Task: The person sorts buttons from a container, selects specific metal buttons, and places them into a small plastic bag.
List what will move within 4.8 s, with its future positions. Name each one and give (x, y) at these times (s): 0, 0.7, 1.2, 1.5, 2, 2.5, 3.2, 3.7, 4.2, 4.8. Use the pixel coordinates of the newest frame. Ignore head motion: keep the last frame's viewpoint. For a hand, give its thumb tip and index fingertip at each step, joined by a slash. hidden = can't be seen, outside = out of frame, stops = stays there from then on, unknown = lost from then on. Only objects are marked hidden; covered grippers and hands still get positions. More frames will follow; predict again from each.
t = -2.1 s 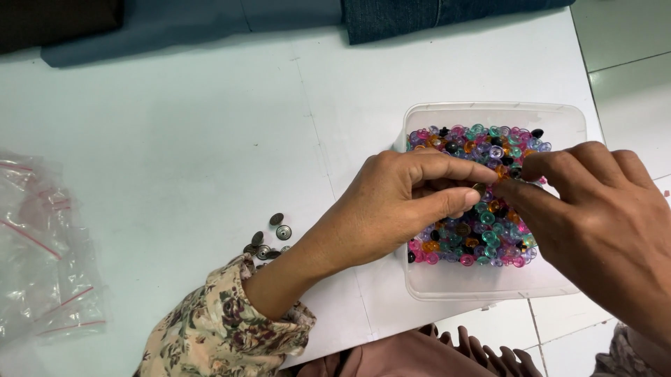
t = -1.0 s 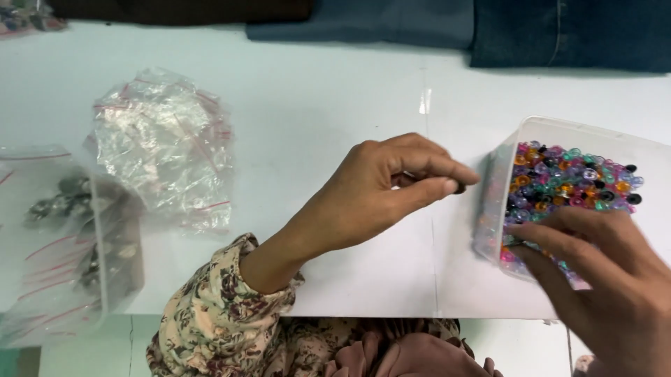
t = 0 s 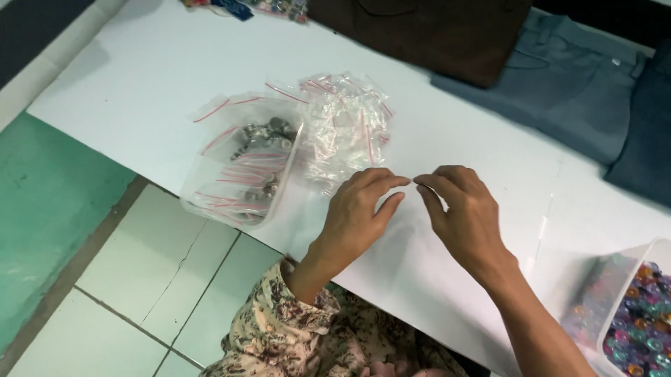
small clear zip bag with red seal: hidden (329, 199) (490, 206) (537, 176) (518, 197) (501, 208) (489, 177) (492, 192) (493, 189) (493, 197)
metal button: hidden hidden (490, 229) (490, 229) (490, 229) (490, 229) (490, 229) (490, 229) (502, 222) hidden
metal button: hidden (465, 222) (465, 222) (465, 222) (465, 222) (468, 220) (471, 217) (520, 198) hidden hidden
left hand: (402, 194)/(407, 179) (332, 199)/(336, 191) (487, 208)/(479, 199) (543, 181)/(534, 175) (513, 204)/(524, 186) (505, 239)/(525, 194) (497, 207)/(508, 164) (497, 224)/(508, 179) (500, 221)/(511, 175) (502, 228)/(511, 186)
right hand: (424, 187)/(420, 181) (371, 147)/(359, 129) (502, 203)/(500, 177) (578, 198)/(584, 180) (523, 203)/(525, 199) (513, 221)/(505, 211) (476, 226)/(479, 216) (530, 200)/(528, 194) (495, 224)/(493, 212) (527, 202)/(527, 190)

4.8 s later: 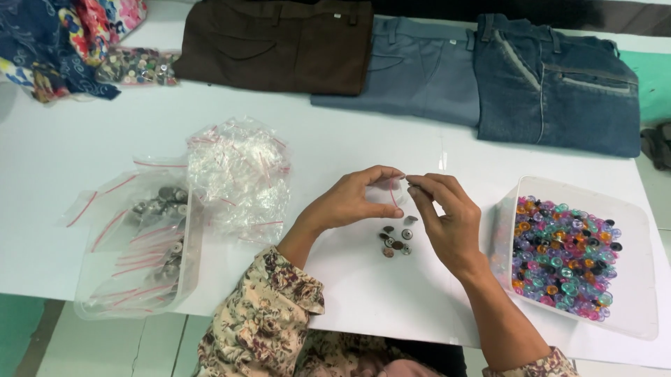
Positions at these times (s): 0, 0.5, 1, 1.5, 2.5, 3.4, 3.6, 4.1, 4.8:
small clear zip bag with red seal: (389, 193) (384, 188) (387, 192) (375, 177) (381, 188) (384, 184) (384, 184) (385, 186) (390, 198)
metal button: (388, 229) (388, 229) (388, 229) (388, 229) (408, 189) hidden hidden hidden hidden
metal button: (407, 234) (407, 234) (407, 234) (407, 234) (407, 234) (404, 214) stops
metal button: (406, 250) (406, 250) (406, 250) (406, 250) (406, 250) (406, 250) (406, 250) (404, 238) (423, 191)
metal button: (398, 245) (398, 245) (398, 245) (398, 245) (398, 245) (394, 218) (394, 218) (394, 218) hidden
left hand: (402, 218)/(401, 177) (397, 212)/(395, 172) (400, 218)/(398, 177) (389, 201)/(385, 162) (397, 212)/(394, 172) (397, 210)/(395, 170) (397, 210)/(395, 170) (396, 211)/(396, 172) (406, 222)/(409, 182)
right hand: (414, 188)/(410, 178) (404, 218)/(400, 204) (421, 185)/(414, 178) (394, 220)/(390, 207) (411, 190)/(407, 185) (401, 226)/(399, 216) (402, 260)/(398, 236) (406, 239)/(398, 238) (427, 192)/(422, 183)

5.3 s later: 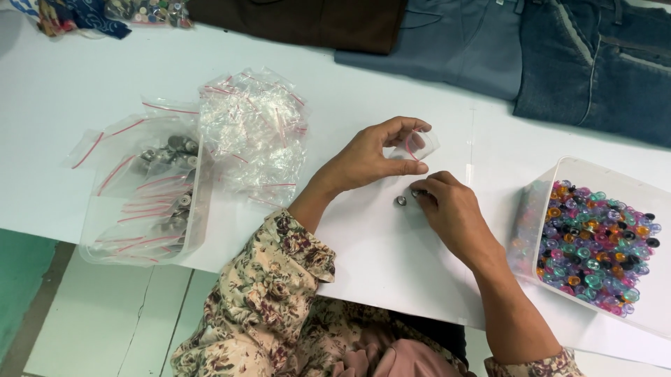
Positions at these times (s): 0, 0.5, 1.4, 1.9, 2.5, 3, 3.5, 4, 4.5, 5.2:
small clear zip bag with red seal: (413, 146) (417, 155) (405, 137) (406, 143) (421, 167) (407, 161) (450, 150) (457, 139) (447, 138) (432, 138)
metal button: (416, 193) (460, 153) hidden hidden hidden hidden hidden hidden hidden hidden
metal button: (401, 201) (401, 201) (401, 201) (408, 207) (443, 178) hidden hidden hidden hidden hidden
left hand: (426, 171)/(427, 128) (428, 183)/(431, 140) (417, 158)/(419, 115) (419, 165)/(423, 122) (432, 191)/(442, 151) (397, 133)/(435, 130) (446, 184)/(449, 168) (443, 180)/(444, 148) (433, 171)/(435, 148) (434, 150)/(432, 149)
right hand: (423, 197)/(416, 189) (468, 153)/(466, 140) (401, 206)/(396, 187) (409, 202)/(401, 193) (457, 168)/(453, 156) (439, 165)/(449, 137) (462, 157)/(455, 149) (452, 162)/(452, 151) (448, 161)/(448, 158) (449, 160)/(442, 163)

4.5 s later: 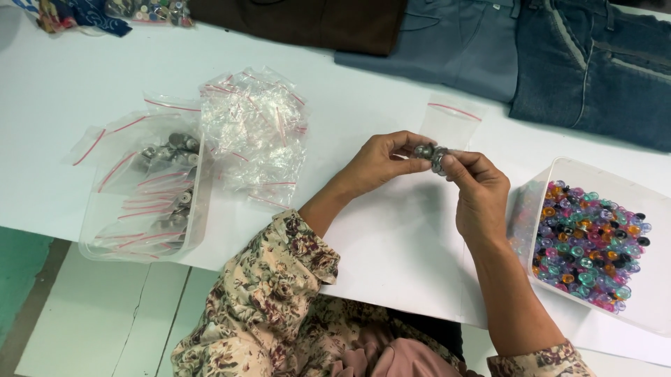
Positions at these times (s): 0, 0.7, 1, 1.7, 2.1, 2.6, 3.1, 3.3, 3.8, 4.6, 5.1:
small clear zip bag with red seal: (445, 135) (430, 135) (430, 135) (447, 135) (449, 146) (449, 148) (445, 149) (445, 146) (448, 146) (443, 149) (446, 155)
left hand: (430, 167)/(432, 145) (432, 146)/(430, 146) (425, 140)/(423, 144) (433, 153)/(433, 146) (437, 154)/(435, 150) (435, 171)/(429, 167) (428, 167)/(418, 165) (430, 169)/(420, 166) (439, 171)/(433, 165) (440, 164)/(439, 159) (442, 172)/(439, 170)

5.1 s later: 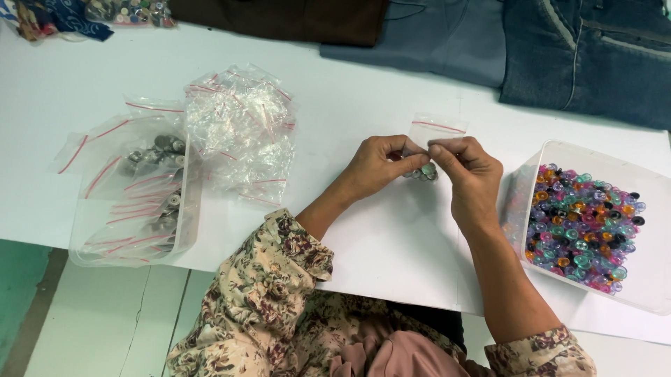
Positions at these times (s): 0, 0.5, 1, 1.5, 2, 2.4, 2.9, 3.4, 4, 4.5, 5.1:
small clear zip bag with red seal: (433, 145) (437, 147) (428, 146) (419, 150) (413, 155) (400, 156) (277, 147) (114, 155) (134, 162) (134, 162) hidden
left hand: (429, 162)/(427, 160) (437, 164)/(434, 159) (422, 146)/(418, 147) (418, 139)/(419, 130) (415, 147)/(419, 146) (341, 183)/(346, 153) (93, 192)/(83, 179) (61, 135)/(65, 130) (48, 125)/(47, 107) (418, 192)/(424, 172) (523, 220)/(540, 203)
right hand: (432, 145)/(433, 145) (440, 141)/(441, 143) (412, 149)/(419, 147) (428, 145)/(429, 145) (426, 151)/(430, 148) (408, 157)/(409, 154) (265, 135)/(267, 134) (33, 148)/(20, 140) (109, 141)/(82, 116) (508, 162)/(498, 138) (580, 264)/(582, 217)

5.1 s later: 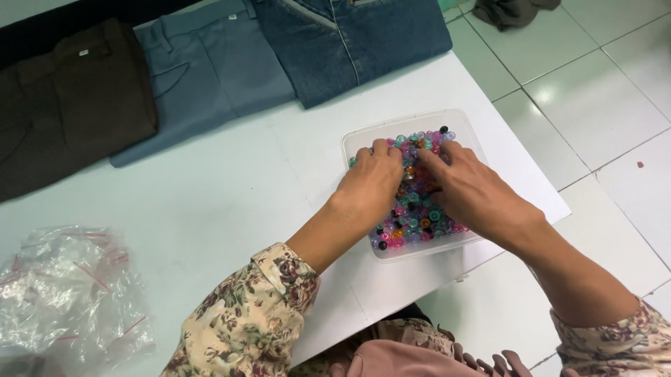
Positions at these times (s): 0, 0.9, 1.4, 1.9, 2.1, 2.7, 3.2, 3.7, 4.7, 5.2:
left hand: (383, 187)/(386, 165) (379, 200)/(386, 189) (376, 182)/(374, 185) (383, 197)/(384, 208) (349, 213)/(363, 214) (390, 167)/(393, 162) (375, 234)/(382, 244) (362, 215)/(384, 207) (379, 163)/(383, 160) (374, 156)/(383, 144)
right hand: (442, 197)/(421, 157) (433, 188)/(399, 158) (450, 174)/(422, 146) (450, 204)/(404, 192) (444, 233)/(420, 184) (436, 168)/(409, 134) (472, 237)/(433, 243) (456, 194)/(427, 188) (432, 180)/(406, 167) (440, 203)/(427, 212)

